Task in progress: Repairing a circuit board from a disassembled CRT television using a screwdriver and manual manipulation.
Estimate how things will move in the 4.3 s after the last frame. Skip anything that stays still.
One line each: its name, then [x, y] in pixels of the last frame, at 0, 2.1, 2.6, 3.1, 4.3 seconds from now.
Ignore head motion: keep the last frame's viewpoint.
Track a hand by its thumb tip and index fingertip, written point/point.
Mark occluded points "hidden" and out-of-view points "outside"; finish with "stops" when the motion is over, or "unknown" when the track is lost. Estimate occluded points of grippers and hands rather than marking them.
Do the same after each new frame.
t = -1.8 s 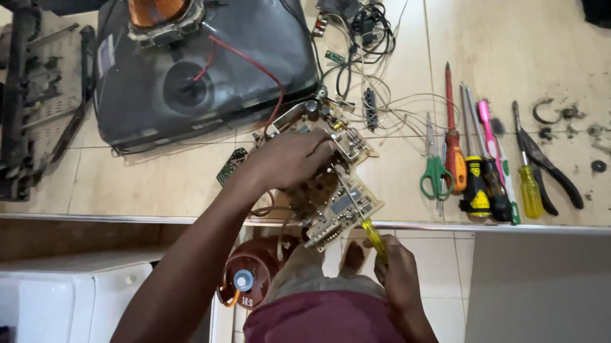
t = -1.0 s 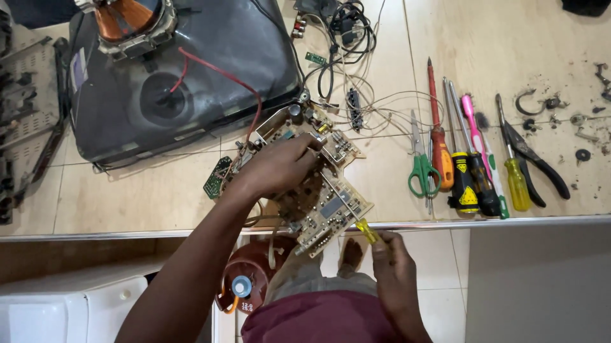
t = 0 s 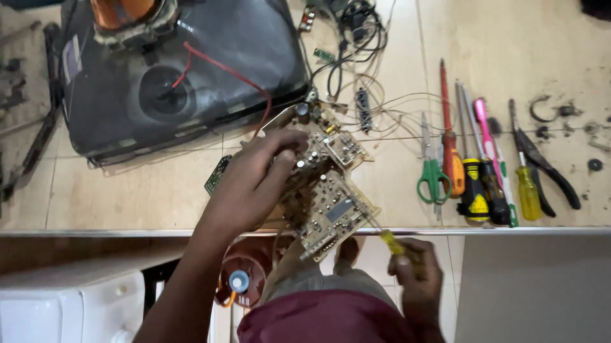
yellow-handled screwdriver: [384, 232] hidden [428, 217] [373, 229] [370, 230]
large tan TV circuit board: [314, 180] [238, 125] [302, 172] [310, 173] [312, 177]
left hand: [289, 153]/[307, 137] [205, 119]/[288, 137] [308, 160]/[328, 156] [308, 149]/[317, 158] [307, 153]/[320, 160]

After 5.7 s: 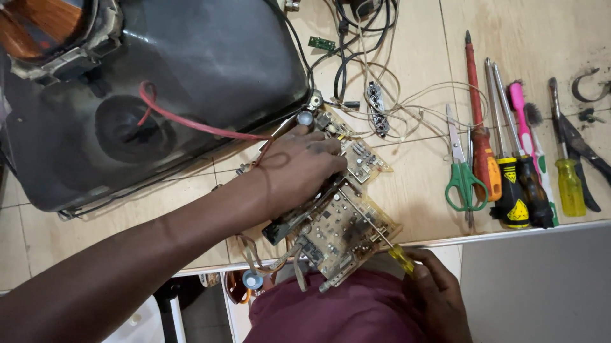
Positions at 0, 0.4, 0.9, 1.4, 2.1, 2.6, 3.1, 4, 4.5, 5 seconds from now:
right hand: [420, 265]/[398, 258] [398, 271]/[402, 262] [406, 268]/[409, 257] [414, 280]/[428, 250] [417, 266]/[407, 271] [426, 260]/[408, 274] [424, 261]/[412, 278] [426, 266]/[411, 275] [426, 267]/[411, 273] [411, 271]/[416, 257]

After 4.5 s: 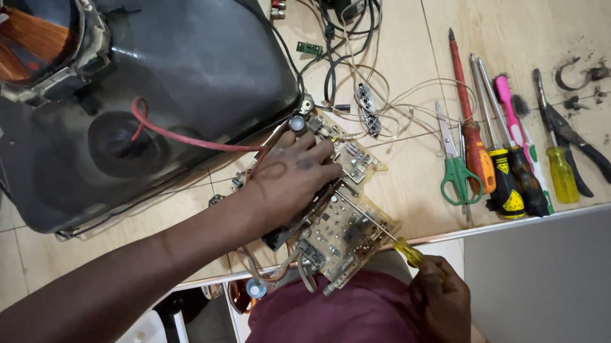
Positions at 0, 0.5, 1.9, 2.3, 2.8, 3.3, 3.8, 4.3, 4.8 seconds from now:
yellow-handled screwdriver: [395, 240] [389, 242] [386, 245] [414, 253] [390, 216] [373, 212] [383, 211] [383, 218] [369, 222]
large tan TV circuit board: [323, 198] [324, 197] [327, 198] [316, 195] [262, 202] [301, 195] [313, 193] [316, 196] [297, 193]
left hand: [306, 177]/[335, 174] [308, 177]/[335, 176] [309, 178]/[328, 178] [300, 181]/[324, 181] [296, 195]/[310, 190] [90, 292]/[108, 261] [106, 274]/[119, 249] [117, 261]/[127, 242] [133, 255]/[151, 237]
right hand: [428, 262]/[413, 269] [413, 267]/[417, 253] [403, 271]/[411, 251] [409, 256]/[424, 241] [382, 207]/[379, 183] [363, 191]/[374, 187] [371, 189]/[379, 182] [374, 194]/[382, 182] [361, 189]/[365, 187]

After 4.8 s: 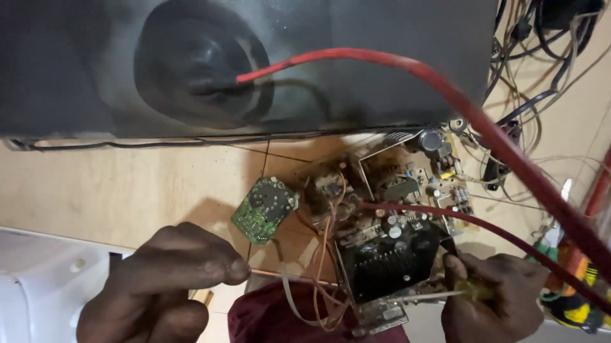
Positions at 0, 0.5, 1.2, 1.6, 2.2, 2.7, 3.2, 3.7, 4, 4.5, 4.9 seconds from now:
yellow-handled screwdriver: [449, 293] [440, 293] [372, 293] [382, 293] [504, 338] [439, 318] [433, 299] [424, 295] [423, 297] [418, 291] [422, 295]
large tan TV circuit board: [391, 233] [422, 250] outside [316, 330] outside [412, 253] [401, 238] [398, 233] stops
left hand: [195, 301]/[221, 267] [344, 318]/[309, 276] [303, 320]/[302, 304] [217, 301]/[230, 271] outside [423, 232]/[431, 225] [397, 221]/[430, 216] [368, 213]/[430, 211] [374, 214]/[417, 212] [392, 219]/[417, 213] [394, 224]/[401, 224]
right hand: [451, 249]/[460, 251] [446, 250]/[459, 254] [407, 279]/[392, 276] [388, 273]/[395, 265] outside outside/[439, 325] [441, 331]/[437, 310] [433, 328]/[430, 305] [433, 329]/[427, 307] [428, 316]/[427, 300] [432, 323]/[429, 306]

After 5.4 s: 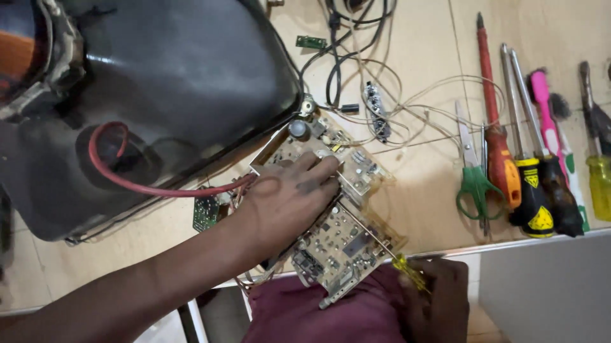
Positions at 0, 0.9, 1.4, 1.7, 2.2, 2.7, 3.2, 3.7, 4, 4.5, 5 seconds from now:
left hand: [296, 203]/[318, 197] [313, 191]/[320, 188] [295, 199]/[320, 194] [308, 200]/[321, 197] [309, 189]/[341, 176] [293, 193]/[341, 178] [330, 182]/[336, 176] [300, 193]/[336, 187] [317, 182]/[329, 179] [307, 184]/[347, 172] [332, 187]/[319, 203]
right hand: [407, 278]/[417, 263] [402, 270]/[410, 251] [403, 271]/[411, 251] [402, 272]/[409, 250] [399, 269]/[409, 246] [399, 271]/[409, 248] stops

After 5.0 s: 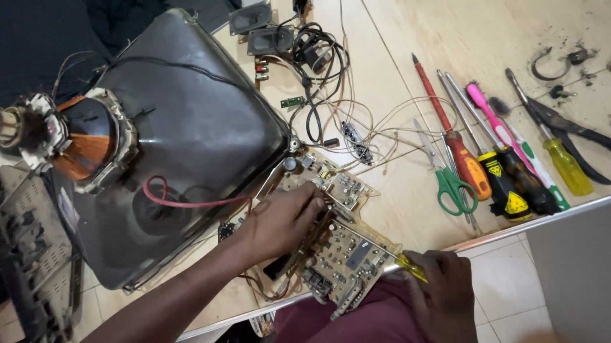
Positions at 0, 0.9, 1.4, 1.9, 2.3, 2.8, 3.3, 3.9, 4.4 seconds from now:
yellow-handled screwdriver: [394, 256] [339, 265] [324, 257] [315, 256] [303, 276] [305, 269] [325, 302] [405, 186] [384, 172]
large tan TV circuit board: [321, 228] [307, 231] [308, 231] [303, 228] [299, 228] [301, 228] [293, 233] [275, 240] [293, 240]
left hand: [321, 201]/[314, 216] [315, 195]/[314, 213] [315, 197]/[309, 212] [312, 201]/[302, 212] [312, 205]/[306, 213] [311, 206]/[306, 214] [303, 205]/[297, 219] [177, 324]/[203, 313] [369, 295]/[369, 273]
right hand: [406, 274]/[407, 253] [340, 247]/[341, 235] [352, 243]/[337, 220] [337, 244]/[327, 223] [327, 260]/[318, 235] [323, 260]/[322, 230] [349, 300]/[340, 247] [401, 201]/[421, 173] [335, 244]/[328, 210]

